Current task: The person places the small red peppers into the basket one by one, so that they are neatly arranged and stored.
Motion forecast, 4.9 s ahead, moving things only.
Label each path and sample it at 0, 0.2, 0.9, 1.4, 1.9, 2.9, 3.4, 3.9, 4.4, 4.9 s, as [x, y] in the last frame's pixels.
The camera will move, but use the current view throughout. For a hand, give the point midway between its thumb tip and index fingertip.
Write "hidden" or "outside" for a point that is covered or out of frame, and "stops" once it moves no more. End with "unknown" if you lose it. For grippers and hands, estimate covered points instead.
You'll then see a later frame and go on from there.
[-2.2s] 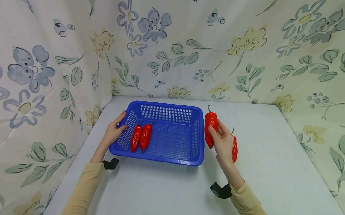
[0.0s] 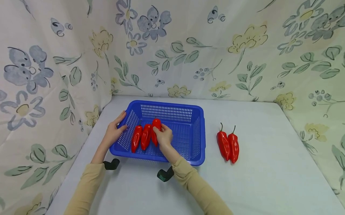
small red pepper: [156, 131] [155, 132] [154, 137] stops
right hand: [158, 126] [157, 127] [155, 131] [157, 129] [157, 127] [174, 129] [185, 128] [200, 125] [217, 124] [235, 127]

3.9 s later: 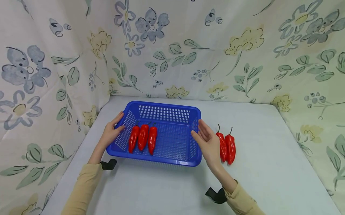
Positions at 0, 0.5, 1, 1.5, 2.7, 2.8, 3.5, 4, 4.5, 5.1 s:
small red pepper: [230, 149] [230, 149] [230, 149] [230, 149] [230, 148] [230, 148] [230, 148] [234, 144] [236, 138] [232, 132]
right hand: [197, 126] [214, 125] [231, 128] [239, 135] [234, 145] [233, 145] [234, 144] [240, 140] [243, 134] [238, 127]

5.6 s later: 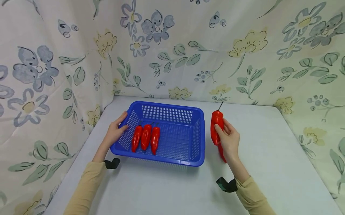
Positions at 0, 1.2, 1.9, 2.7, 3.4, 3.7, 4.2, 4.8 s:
small red pepper: [217, 127] [176, 124] [166, 132] [165, 135] [163, 139] stops
right hand: [221, 122] [179, 119] [167, 128] [165, 132] [166, 132] [167, 130] [167, 130] [174, 127]

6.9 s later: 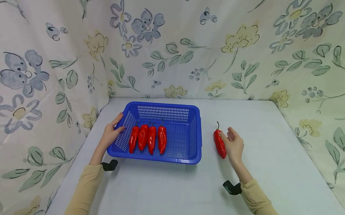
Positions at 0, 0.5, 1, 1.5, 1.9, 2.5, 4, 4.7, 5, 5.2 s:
small red pepper: [219, 144] [219, 144] [220, 143] [220, 142] [223, 137] [226, 129] [191, 116] [176, 128] [173, 130] [173, 132]
right hand: [226, 131] [224, 138] [222, 140] [223, 139] [226, 133] [231, 125] [193, 111] [178, 124] [175, 126] [174, 128]

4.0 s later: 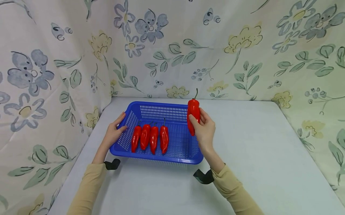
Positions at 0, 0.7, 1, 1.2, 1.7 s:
small red pepper: [194, 116] [178, 128] [176, 130] [175, 132] hidden
right hand: [196, 111] [180, 123] [177, 126] [176, 128] unknown

